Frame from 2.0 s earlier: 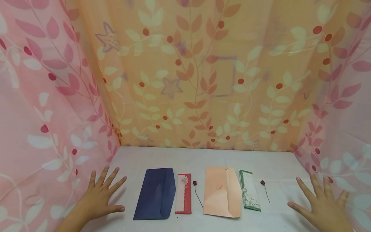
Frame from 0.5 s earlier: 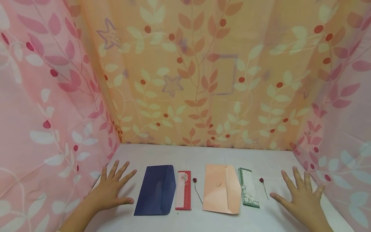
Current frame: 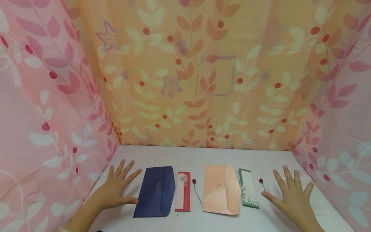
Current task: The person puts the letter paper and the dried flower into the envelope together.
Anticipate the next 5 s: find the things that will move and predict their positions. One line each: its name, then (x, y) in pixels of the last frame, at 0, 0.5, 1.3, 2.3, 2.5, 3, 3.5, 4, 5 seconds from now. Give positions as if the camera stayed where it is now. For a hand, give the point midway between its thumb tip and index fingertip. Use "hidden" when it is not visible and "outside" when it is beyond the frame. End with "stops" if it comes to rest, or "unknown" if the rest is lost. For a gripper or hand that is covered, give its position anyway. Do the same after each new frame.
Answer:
left hand: (138, 187) (145, 187) (155, 189) (160, 191) (160, 192) (163, 192) (163, 195) (162, 197) (160, 199)
right hand: (269, 183) (264, 182) (246, 177) (207, 180) (198, 182) (184, 184) (172, 192) (169, 197) (167, 202)

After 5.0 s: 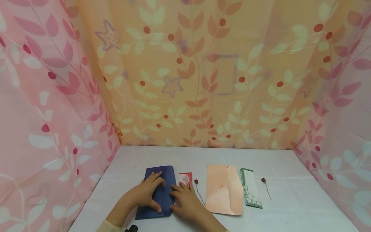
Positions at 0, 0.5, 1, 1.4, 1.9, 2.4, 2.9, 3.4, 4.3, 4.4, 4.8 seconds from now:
red-bordered folded letter paper: (185, 184) (185, 184) (185, 184) (185, 184) (185, 184) (185, 184) (185, 184) (182, 203) (177, 202) (177, 201) (180, 195)
right hand: (169, 203) (168, 202) (173, 194) (180, 189) (188, 190) (191, 195) (189, 201) (187, 206) (189, 201) (190, 201) (192, 195)

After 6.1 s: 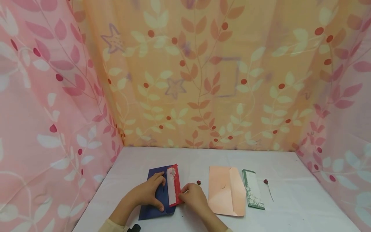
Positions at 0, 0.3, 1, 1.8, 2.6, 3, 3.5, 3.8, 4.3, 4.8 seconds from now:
red-bordered folded letter paper: (174, 186) (174, 185) (172, 184) (170, 185) (168, 186) (167, 187) (164, 189) hidden hidden hidden
right hand: (180, 197) (180, 196) (178, 192) (174, 187) (170, 189) (167, 189) (163, 191) stops

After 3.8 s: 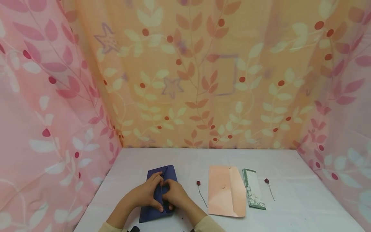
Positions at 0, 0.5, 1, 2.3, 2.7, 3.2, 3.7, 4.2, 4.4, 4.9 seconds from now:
right hand: (162, 193) (162, 192) (163, 192) (177, 189) (182, 185) (191, 181) (196, 182) (197, 186) (198, 187) (197, 181)

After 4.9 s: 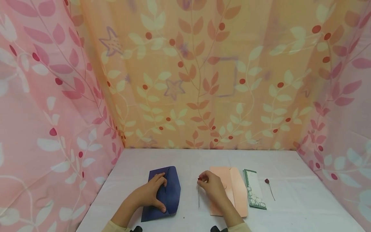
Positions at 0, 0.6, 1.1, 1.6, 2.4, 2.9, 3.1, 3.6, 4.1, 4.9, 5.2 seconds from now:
dried red rose with stem: (199, 191) (190, 186) (182, 179) (174, 182) (170, 180) (168, 179) (168, 179) hidden hidden hidden hidden
right hand: (198, 181) (193, 174) (186, 172) (178, 175) (173, 178) (169, 178) (167, 180) stops

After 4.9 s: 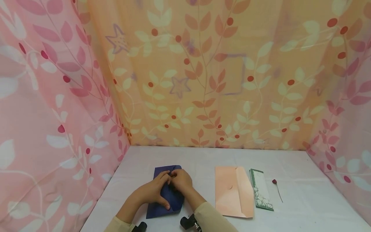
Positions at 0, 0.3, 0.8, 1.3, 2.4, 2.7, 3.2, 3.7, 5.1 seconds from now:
left hand: (169, 196) (169, 197) (169, 196) (169, 196) (171, 198) (172, 199) (173, 200) (174, 199) (193, 198)
right hand: (169, 180) (169, 179) (169, 178) (170, 178) (176, 180) (180, 181) (185, 181) (191, 184) (218, 189)

